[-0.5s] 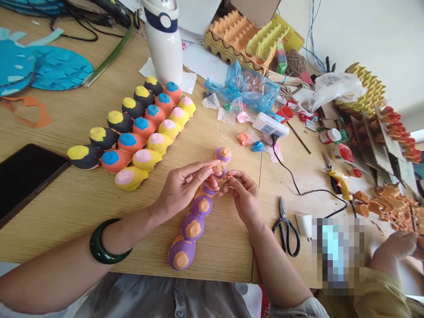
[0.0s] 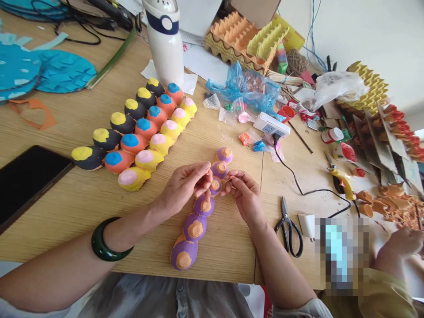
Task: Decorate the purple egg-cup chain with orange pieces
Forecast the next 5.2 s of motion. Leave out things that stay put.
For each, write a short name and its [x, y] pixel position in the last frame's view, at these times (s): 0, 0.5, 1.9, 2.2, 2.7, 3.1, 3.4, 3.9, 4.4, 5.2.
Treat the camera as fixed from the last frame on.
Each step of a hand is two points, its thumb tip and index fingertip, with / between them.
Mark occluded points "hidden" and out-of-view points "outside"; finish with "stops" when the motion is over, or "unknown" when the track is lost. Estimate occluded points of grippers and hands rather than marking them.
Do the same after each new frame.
small orange clay piece: [209, 168] [221, 172] [222, 159] [222, 154] [223, 147] [223, 142] [222, 145] hidden hidden hidden
left hand: [212, 163]/[209, 185] [218, 171]/[223, 168] [227, 161]/[222, 159] [232, 152]/[235, 152] [230, 152]/[233, 153] [225, 146]/[225, 139] [224, 146]/[224, 145] [231, 152]/[235, 152] [229, 156]/[237, 150] [234, 153]/[232, 152]
right hand: [232, 177]/[230, 175] [233, 177]/[230, 175] [235, 179]/[234, 175] [235, 178]/[232, 175] [235, 178]/[231, 175] [238, 177]/[234, 173] [236, 176]/[233, 172] [236, 176]/[233, 173] [235, 176]/[232, 173] [231, 178]/[232, 156]

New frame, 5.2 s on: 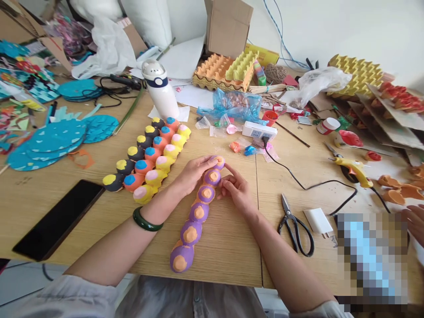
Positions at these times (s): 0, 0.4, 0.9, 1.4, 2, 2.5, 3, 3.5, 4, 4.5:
purple egg-cup chain: [199, 210] [193, 224] [182, 220] [182, 224] [179, 228] stops
left hand: [220, 159]/[222, 160] [208, 164]/[211, 156] [209, 171]/[210, 167] [214, 180]/[216, 172] [214, 184]/[219, 164] [213, 183]/[221, 169] [212, 181]/[222, 169] [212, 180]/[222, 170] [212, 182]/[220, 170] [212, 185]/[223, 168]
right hand: [222, 181]/[221, 163] [214, 188]/[211, 168] [222, 178]/[216, 177] [219, 182]/[219, 191] [217, 187]/[217, 193] [217, 185]/[218, 192] [216, 187]/[216, 193] [213, 189]/[214, 194] [218, 185]/[217, 190] [218, 185]/[219, 191]

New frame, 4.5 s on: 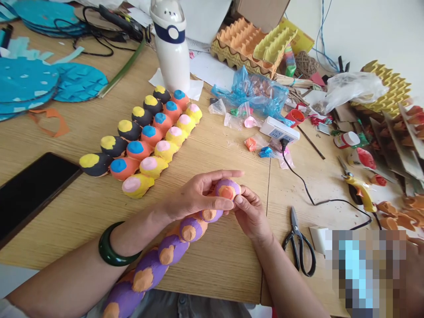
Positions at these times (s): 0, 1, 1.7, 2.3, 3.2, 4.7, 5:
purple egg-cup chain: [182, 239] [182, 238] [184, 240] [183, 243] [179, 247] stops
small orange clay piece: [227, 193] [222, 189] [223, 190] [222, 192] [220, 196] [219, 196] [216, 195]
left hand: [234, 200]/[243, 173] [233, 196]/[236, 177] [230, 190]/[238, 181] [227, 184]/[239, 178] [226, 192]/[241, 178] [227, 198]/[242, 180] [231, 200]/[242, 187]
right hand: [236, 196]/[233, 201] [237, 191]/[233, 208] [236, 191]/[233, 209] [236, 192]/[232, 208] [234, 196]/[230, 209] [232, 196]/[228, 209] [230, 196]/[226, 208]

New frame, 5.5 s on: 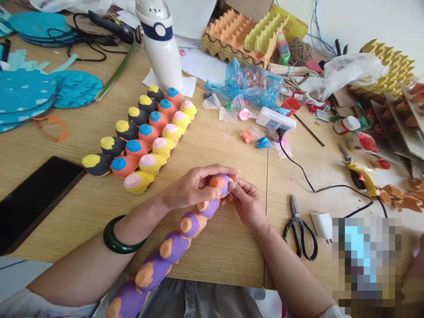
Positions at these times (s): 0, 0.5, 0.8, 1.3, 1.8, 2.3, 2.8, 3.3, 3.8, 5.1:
purple egg-cup chain: [182, 236] [180, 236] [180, 240] [183, 244] [182, 241] [185, 241] [182, 247] [186, 251] [187, 253] [185, 244]
small orange clay piece: [217, 183] [223, 179] [221, 182] [223, 184] [224, 182] [225, 179] [222, 185] [224, 185] [227, 185] [221, 183]
left hand: [225, 189]/[240, 173] [225, 180]/[237, 170] [223, 181]/[235, 170] [221, 187]/[233, 168] [224, 184]/[235, 168] [227, 191]/[235, 173] [225, 183]/[235, 172] [224, 186]/[232, 172] [223, 188]/[233, 173] [227, 185]/[235, 171]
right hand: [231, 182]/[228, 194] [233, 179]/[232, 190] [232, 179]/[232, 190] [232, 180]/[234, 191] [233, 179]/[232, 188] [235, 177]/[233, 188] [233, 182]/[233, 192] [232, 181]/[233, 189] [234, 181]/[233, 186] [233, 180]/[233, 190]

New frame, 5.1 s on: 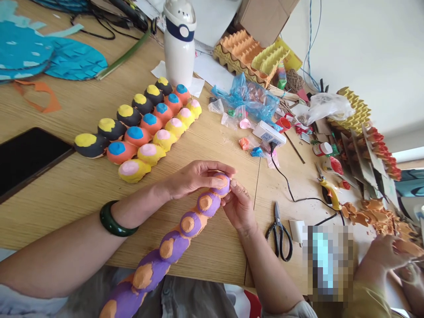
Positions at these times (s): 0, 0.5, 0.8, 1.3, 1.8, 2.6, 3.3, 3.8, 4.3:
purple egg-cup chain: [182, 236] [183, 237] [179, 225] [180, 222] stops
left hand: [228, 184]/[234, 173] [224, 184]/[236, 170] [219, 174]/[226, 167] [224, 173]/[228, 168] [229, 181]/[232, 180] [229, 182]/[232, 177] [228, 181]/[230, 177] [228, 180]/[230, 181] [220, 169]/[223, 168]
right hand: [232, 181]/[229, 190] [232, 180]/[229, 190] [233, 178]/[232, 175] [236, 175]/[232, 176] [234, 180]/[229, 181] [234, 180]/[232, 179] [234, 180]/[229, 180] [233, 179]/[227, 184] [237, 174]/[237, 174]

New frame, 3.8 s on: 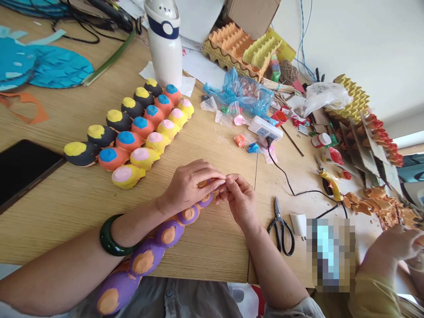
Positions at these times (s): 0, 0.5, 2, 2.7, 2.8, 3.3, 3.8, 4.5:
purple egg-cup chain: [178, 225] [178, 225] [182, 225] [188, 225] [187, 226] [181, 226] [181, 225] [177, 228]
small orange clay piece: [217, 180] [217, 180] [232, 181] [235, 180] [235, 180] [228, 183] [228, 183] [223, 186]
left hand: [223, 178]/[226, 180] [215, 168]/[219, 167] [221, 181]/[238, 176] [220, 182]/[237, 174] [220, 178]/[233, 171] [230, 180]/[228, 186] [227, 179]/[228, 187] [224, 177]/[225, 188]
right hand: [228, 177]/[223, 183] [234, 171]/[233, 172] [236, 173]/[232, 180] [237, 171]/[234, 175] [238, 172]/[234, 176] [234, 174]/[229, 182] [233, 174]/[228, 182] [231, 177]/[227, 188]

